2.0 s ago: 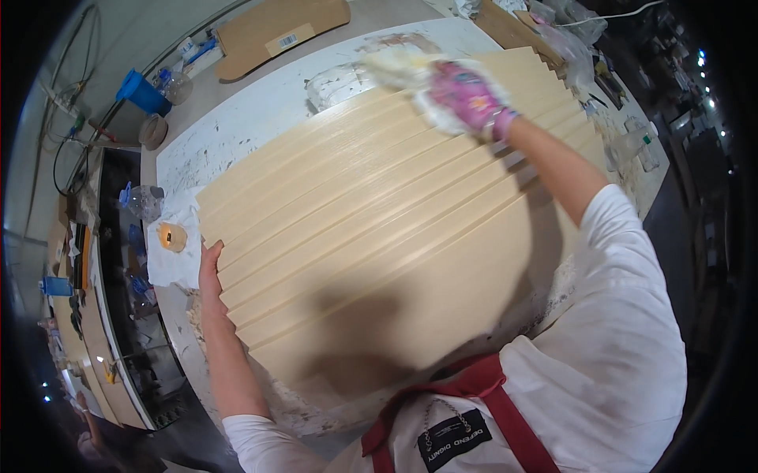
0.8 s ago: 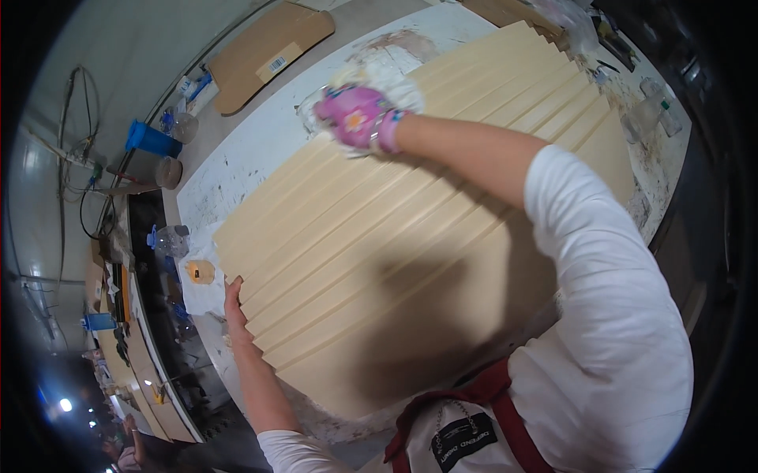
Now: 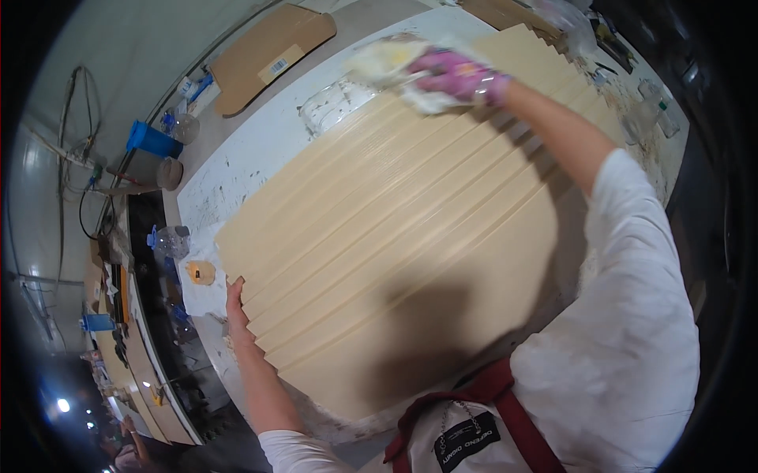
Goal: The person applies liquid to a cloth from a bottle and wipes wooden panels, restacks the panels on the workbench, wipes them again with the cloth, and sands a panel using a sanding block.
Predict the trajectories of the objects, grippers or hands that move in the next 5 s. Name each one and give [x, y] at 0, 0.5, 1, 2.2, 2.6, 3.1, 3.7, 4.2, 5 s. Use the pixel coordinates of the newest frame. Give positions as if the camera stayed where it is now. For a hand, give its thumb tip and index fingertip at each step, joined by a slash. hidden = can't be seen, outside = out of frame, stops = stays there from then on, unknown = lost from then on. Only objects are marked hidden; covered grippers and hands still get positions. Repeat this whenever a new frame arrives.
stained white cloth: [403, 71] [383, 83] [240, 208] [268, 189] [291, 184] [263, 206] [329, 259] [292, 295] [666, 175]
left hand: [237, 280]/[244, 271] [246, 276]/[248, 261] [242, 277]/[237, 259] [342, 363]/[296, 352] [337, 364]/[292, 352] [339, 364]/[292, 352] [336, 363]/[292, 349] [323, 366]/[283, 355] [478, 291]/[460, 266]
right hand: [410, 92]/[399, 81] [395, 102]/[388, 96] [233, 240]/[224, 235] [269, 222]/[262, 212] [290, 193]/[286, 181] [261, 220]/[255, 209] [337, 269]/[323, 249] [307, 354]/[295, 343] [673, 173]/[661, 169]

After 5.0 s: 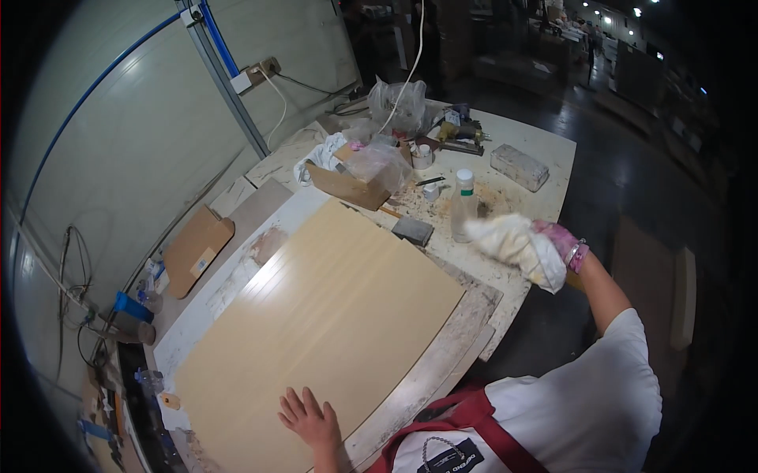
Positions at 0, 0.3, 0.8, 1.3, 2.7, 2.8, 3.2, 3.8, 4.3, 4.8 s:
stained white cloth: [519, 246] [514, 228] [505, 229] stops
clear bottle with white cap and green band: [464, 208] [464, 208] [463, 210] [465, 196] hidden hidden [459, 191] stops
bunch of light wooden panels: [275, 284] [275, 284] [275, 284] [275, 284] [295, 381] [302, 391] [319, 393] [345, 385] [350, 380] [347, 386]
bunch of light wooden panels: [302, 310] [302, 310] [302, 310] [302, 310] [352, 406] [362, 413] [384, 418] [399, 417] [406, 410] [397, 409]
bunch of light wooden panels: [349, 349] [349, 349] [349, 349] [349, 349] [350, 434] [361, 442] [385, 451] [407, 447] [399, 436] [391, 431]
left hand: [325, 407]/[303, 391] [323, 409]/[302, 394] [327, 406]/[306, 391] [326, 409]/[305, 394] [220, 383]/[223, 404] [225, 395]/[227, 414] [224, 415]/[231, 417] [275, 393]/[273, 400] [265, 389]/[276, 407] [234, 384]/[223, 364]
right hand: [527, 239]/[518, 241] [524, 224]/[529, 220] [458, 193]/[463, 168] [463, 172]/[464, 150] [336, 271]/[348, 263] [346, 283]/[354, 276] [363, 291]/[364, 285] [353, 308]/[362, 301] [347, 310]/[362, 308] [367, 337]/[353, 310]

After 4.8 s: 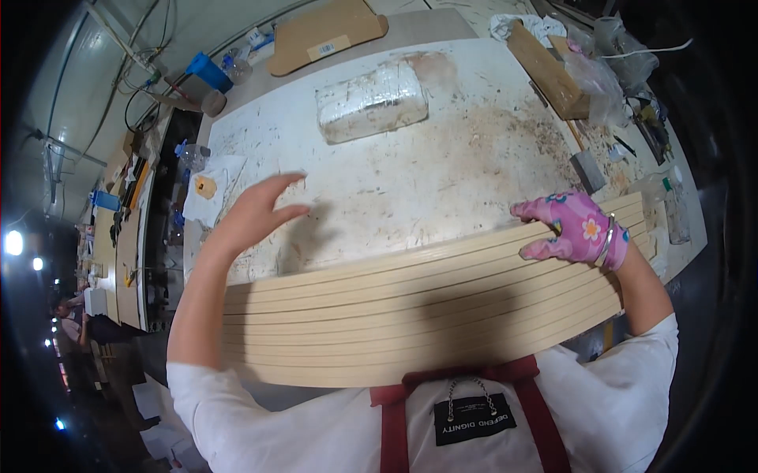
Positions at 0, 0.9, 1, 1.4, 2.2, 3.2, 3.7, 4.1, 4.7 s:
plastic-wrapped white block: [371, 102] [366, 91] [352, 87] [335, 86] [338, 90] [358, 117] stops
bunch of light wooden panels: [426, 270] [524, 225] [530, 216] [526, 219] [486, 242] [510, 218] [518, 182] [486, 212] [378, 210]
bunch of light wooden panels: [432, 310] [483, 283] [484, 274] [473, 277] [475, 299] [469, 277] [444, 280] [429, 302] [429, 302]
bunch of light wooden panels: [438, 350] [507, 319] [506, 313] [500, 315] [488, 338] [493, 309] [407, 370] stops
left hand: [308, 209]/[304, 175] [361, 103]/[392, 75] [349, 98]/[378, 69] [323, 104]/[343, 75] [304, 107]/[284, 83] [385, 247]/[405, 189] [388, 239]/[387, 203] [386, 262]/[385, 209] [412, 226]/[414, 186]
right hand: [531, 261]/[525, 212] [507, 231]/[526, 218] [505, 228]/[523, 216] [504, 228]/[520, 215] [513, 239]/[527, 213] [503, 222]/[521, 206] [492, 296]/[478, 232] [515, 238]/[519, 177] [561, 202]/[563, 163]

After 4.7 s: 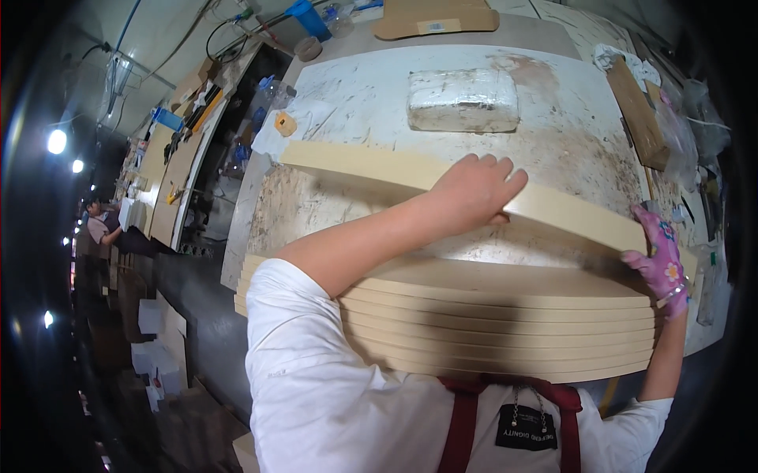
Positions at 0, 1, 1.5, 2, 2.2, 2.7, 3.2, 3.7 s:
bunch of light wooden panels: [474, 195] [496, 232] [491, 110] [489, 126] [495, 131] stops
bunch of light wooden panels: [474, 302] [474, 302] [474, 302] [474, 302] [474, 302] [474, 302] [484, 327] [472, 323]
bunch of light wooden panels: [471, 352] [471, 352] [471, 352] [471, 352] [471, 352] [471, 352] [470, 391] [461, 394]
left hand: [502, 221]/[517, 183] [345, 176]/[330, 194] [272, 101]/[292, 96] [289, 113]/[302, 107] [318, 103]/[326, 107] [410, 257]/[435, 211] [430, 342]/[458, 277] [438, 341]/[467, 277]
right hand: [632, 246]/[641, 210] [657, 239]/[653, 246] [672, 162]/[673, 150] [649, 161]/[655, 155] [634, 177]/[658, 166] [672, 229]/[673, 211] [643, 313]/[661, 275] [650, 308]/[662, 268]

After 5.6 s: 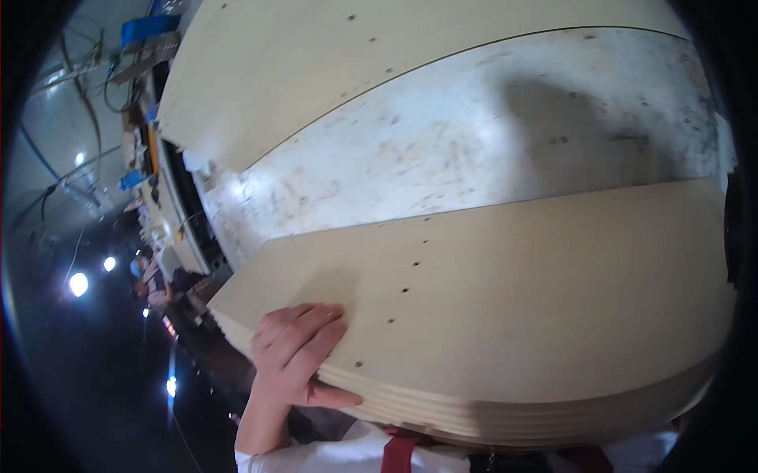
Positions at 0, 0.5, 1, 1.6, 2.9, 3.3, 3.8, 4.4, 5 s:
bunch of light wooden panels: [409, 307] [451, 305] [448, 294] [531, 263] [442, 209] [466, 178] [449, 180] [370, 50] [353, 16]
bunch of light wooden panels: [420, 420] [457, 408] [436, 387] [525, 356] [399, 378] [399, 378] [399, 378] [399, 378] [389, 361]
left hand: [371, 388]/[339, 324] [369, 375]/[339, 315] [360, 371]/[335, 297] [357, 374]/[335, 288] [377, 309]/[346, 262] [255, 203]/[245, 178] [251, 190]/[265, 198] [179, 174]/[186, 151] [261, 245]/[274, 255]

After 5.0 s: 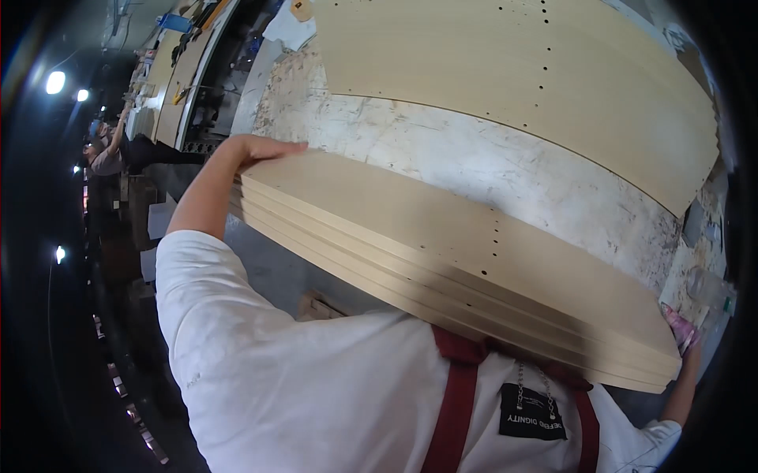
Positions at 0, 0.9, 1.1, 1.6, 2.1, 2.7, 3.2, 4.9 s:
stained white cloth: hidden [665, 342] [665, 342] [665, 342] [665, 342] hidden hidden [701, 192]
bunch of light wooden panels: [480, 272] [515, 181] [530, 140] [551, 124] [554, 127] [516, 145] [472, 147] [519, 135]
left hand: [305, 139]/[294, 161] [240, 96]/[273, 94] [232, 84]/[257, 67] [274, 68]/[298, 62] [294, 61]/[317, 58] [297, 57]/[324, 58] [283, 68]/[293, 69] [498, 133]/[515, 109]
right hand: [670, 305]/[662, 312] [713, 255]/[704, 237] [708, 252]/[705, 232] [703, 200]/[698, 183] [707, 195]/[694, 176] [714, 186]/[699, 168] [711, 190]/[701, 179] [692, 196]/[702, 178]

